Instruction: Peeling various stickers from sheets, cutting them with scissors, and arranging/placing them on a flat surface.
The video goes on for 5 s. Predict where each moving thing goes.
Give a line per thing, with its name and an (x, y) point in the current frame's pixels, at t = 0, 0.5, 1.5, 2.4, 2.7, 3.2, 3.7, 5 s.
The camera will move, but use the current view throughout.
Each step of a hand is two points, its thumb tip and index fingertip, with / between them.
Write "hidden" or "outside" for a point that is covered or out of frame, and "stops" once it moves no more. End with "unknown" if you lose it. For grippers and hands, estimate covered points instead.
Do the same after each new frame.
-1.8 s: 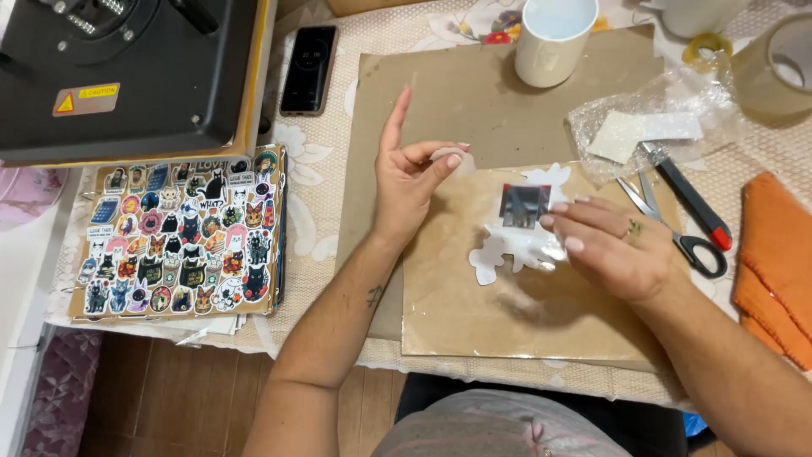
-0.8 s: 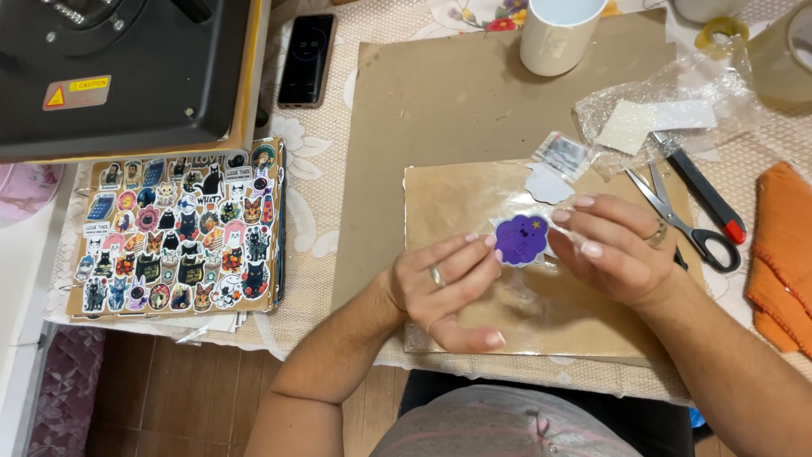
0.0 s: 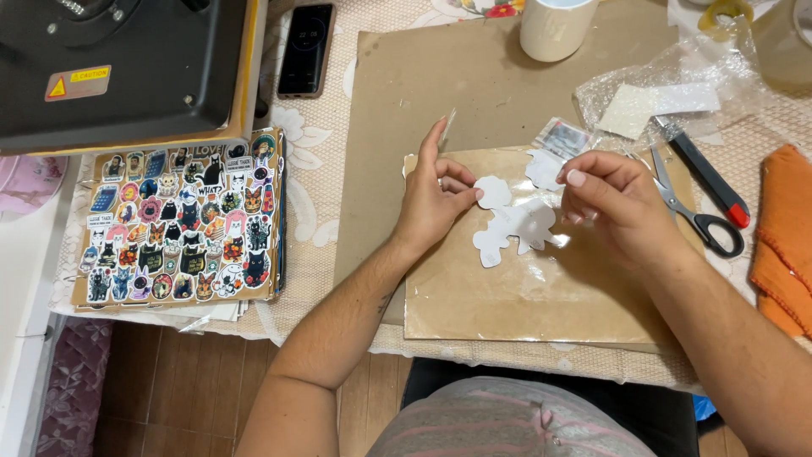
black-handled scissors: (685, 212) (685, 212) (666, 203) (577, 291) (557, 290) (563, 281) (542, 283) (548, 282)
small strip of clear tape: (449, 121) (457, 115) (432, 116) (468, 121) (477, 129) (473, 130) (498, 139) (500, 145)
left hand: (479, 193)/(441, 121) (491, 188)/(449, 119) (478, 187)/(425, 123) (494, 212)/(460, 129) (495, 217)/(472, 138) (493, 221)/(466, 136) (492, 230)/(495, 150) (493, 230)/(496, 153)
right hand: (569, 179)/(563, 184) (556, 188)/(540, 181) (668, 236)/(675, 206) (552, 337)/(555, 306) (532, 325)/(541, 306) (539, 324)/(547, 298) (525, 331)/(532, 301) (536, 336)/(536, 299)

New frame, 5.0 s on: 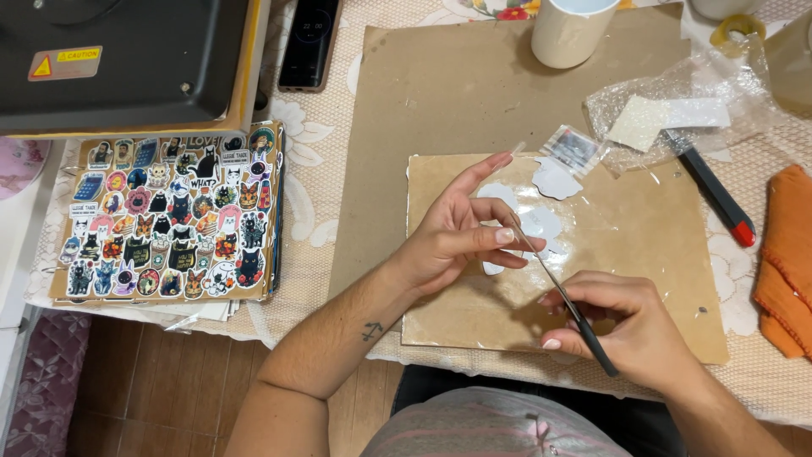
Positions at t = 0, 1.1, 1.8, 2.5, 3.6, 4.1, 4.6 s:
black-handled scissors: (562, 292) (584, 233) (526, 207) (526, 207) (569, 237) (686, 235) (686, 235)
small strip of clear tape: (518, 149) (468, 131) (459, 131) (456, 118) (496, 150) (514, 138) (505, 134)
left hand: (509, 236)/(512, 157) (495, 204)/(460, 133) (476, 202)/(451, 136) (491, 194)/(449, 120) (502, 204)/(481, 145) (518, 231)/(500, 141) (517, 225)/(493, 141)
right hand: (544, 346)/(544, 308) (562, 261)/(556, 238) (521, 233)/(523, 220) (524, 235)/(521, 221) (588, 264)/(584, 244) (564, 248)/(571, 219) (584, 208)/(580, 209)

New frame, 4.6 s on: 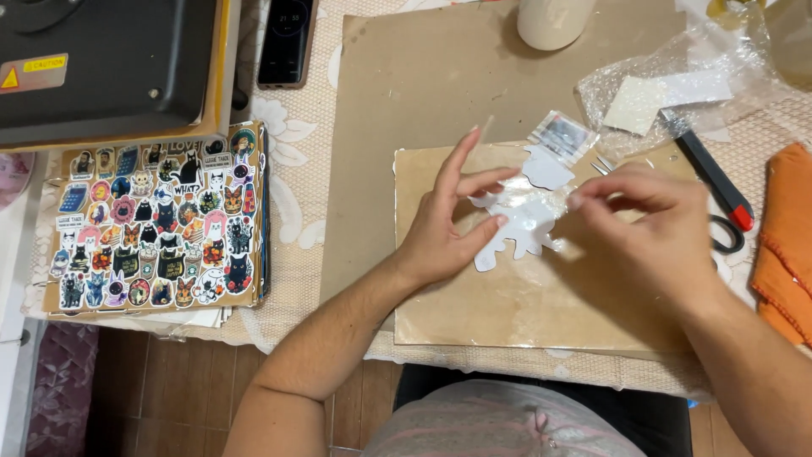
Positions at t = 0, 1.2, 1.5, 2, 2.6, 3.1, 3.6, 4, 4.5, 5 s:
square sticker in clear sleeve: (563, 136) (563, 136) (542, 121) (507, 171) stops
yellow sticker with cream back: (634, 104) (634, 104) (634, 104) (634, 104) (626, 110) (560, 132) (486, 157) (487, 152) (481, 143) (484, 133)
rectangular colourful sticker with white back: (697, 86) (697, 86) (697, 86) (697, 86) (669, 97) (598, 132) (510, 176) (512, 166) (508, 145) hidden
clear plastic bag: (665, 84) (665, 84) (665, 84) (665, 84) (655, 100) (577, 71) (510, 121) (512, 111) (506, 90) (497, 71)
bubble wrap piece: (676, 79) (676, 79) (676, 79) (676, 79) (666, 100) hidden hidden hidden hidden hidden
small strip of clear tape: (487, 124) (469, 116) (467, 116) (465, 115) (464, 115) (419, 98) (419, 98) (426, 97) (409, 89) (399, 89)
left hand: (505, 219)/(476, 132) (462, 191)/(457, 122) (468, 193)/(457, 121) (470, 193)/(455, 121) (475, 195)/(455, 120) (479, 184)/(416, 106) (451, 162)/(416, 105) (441, 155)/(427, 105) (433, 149)/(406, 100) (444, 159)/(395, 98)
right hand: (573, 199)/(570, 200) (544, 180)/(575, 87) (541, 146)/(575, 66) (686, 58)/outside (695, 74)/(794, 17) outside (627, 14)/outside (655, 13)/(672, 13) (617, 16)/(691, 8) (526, 87)/outside

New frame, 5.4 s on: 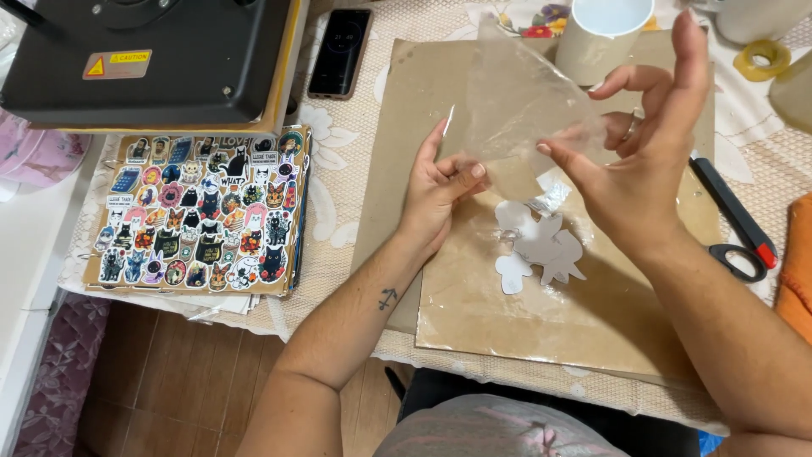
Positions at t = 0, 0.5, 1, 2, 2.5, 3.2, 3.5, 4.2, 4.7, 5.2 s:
yellow sticker with cream back: hidden hidden hidden (512, 198) (523, 222) (537, 253) stops
rectangular colourful sticker with white back: hidden hidden hidden (551, 225) (571, 234) (551, 211) (550, 217) (546, 222) (553, 217) (542, 311)
clear plastic bag: (527, 108) (544, 127) (579, 116) hidden hidden hidden hidden hidden (654, 93) (654, 93)
small strip of clear tape: (449, 118) (431, 103) (444, 107) (453, 132) (458, 148) (482, 144) (488, 143) (500, 151) (486, 137) (500, 150)
left hand: (479, 168)/(441, 120) (467, 164)/(429, 108) (496, 188)/(435, 112) (460, 300)/(492, 212) (528, 241)/(456, 162) (520, 212)/(474, 149) (526, 214)/(481, 147) (536, 234)/(491, 161) (524, 218)/(477, 144) (503, 192)/(489, 150)
right hand: (539, 129)/(695, 22) (604, 101)/(802, 6) (600, 88)/(748, 18) unknown

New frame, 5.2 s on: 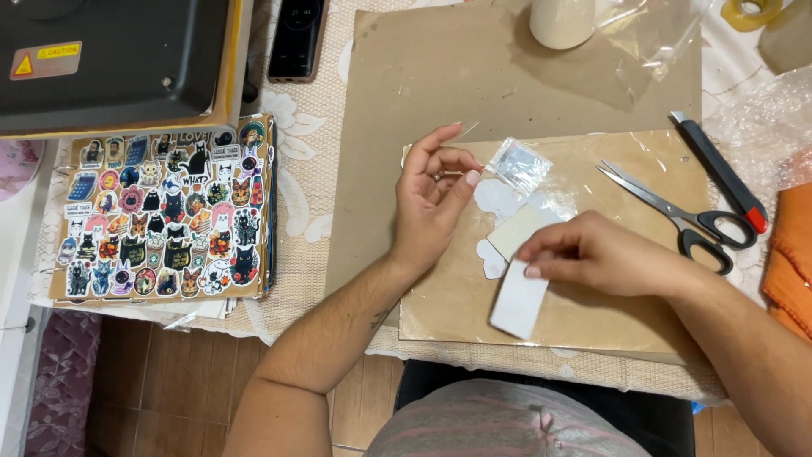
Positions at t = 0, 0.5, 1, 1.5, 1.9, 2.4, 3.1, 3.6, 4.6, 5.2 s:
black-handled scissors: (675, 215) (675, 215) (675, 215) (680, 232) (660, 236) (507, 235) (508, 208) (528, 204) (586, 192) (676, 175)
rectangular colourful sticker with white back: (521, 297) (539, 268) (539, 268) (539, 268) (539, 268) (539, 268) (539, 268) (539, 268) (539, 268) (573, 275)
small strip of clear tape: (468, 128) (490, 122) hidden hidden hidden hidden hidden hidden hidden hidden
left hand: (475, 174)/(457, 129) (501, 218)/(479, 126) (485, 175)/(488, 158) (482, 177)/(485, 156) (485, 179)/(495, 168) (487, 189)/(501, 171) (507, 202)/(519, 186) (495, 197)/(507, 172) (491, 195)/(461, 142) (497, 222)/(483, 118)
right hand: (531, 268)/(519, 267) (559, 208)/(556, 198) (673, 191)/(676, 173) (708, 255)/(693, 210) (693, 263)/(681, 220) (525, 272)/(552, 245) (503, 264)/(535, 252) (519, 239)/(544, 243) (596, 213)/(597, 182) (521, 304)/(501, 247)

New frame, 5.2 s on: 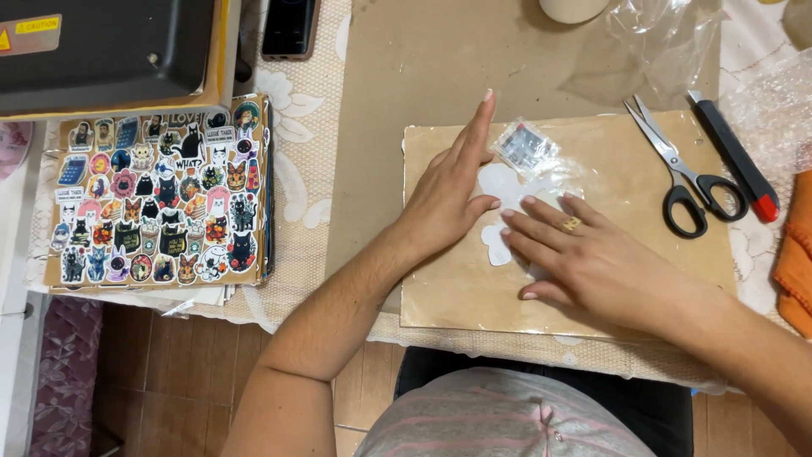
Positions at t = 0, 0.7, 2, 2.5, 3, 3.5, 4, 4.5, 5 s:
pink lily sticker with white back: (499, 241) (499, 241) (499, 241) (553, 227) (541, 194) (546, 178) (453, 166) (440, 168) (437, 167)
rectangular colourful sticker with white back: (581, 264) (622, 271) (625, 255) stops
left hand: (501, 207)/(488, 97) (516, 222)/(528, 137) (520, 263)/(558, 181) (527, 294)/(556, 171) (525, 198)/(493, 110) (509, 181)/(460, 89) (428, 243)/(356, 156) (436, 249)/(371, 158) (436, 249)/(383, 161)
right hand: (525, 292)/(505, 234) (559, 244)/(551, 185) (587, 218)/(592, 194) (596, 211)/(579, 189) (568, 213)/(572, 209) (586, 173)/(592, 165) (469, 143)/(460, 110) (456, 146)/(452, 113) (449, 142)/(444, 107)

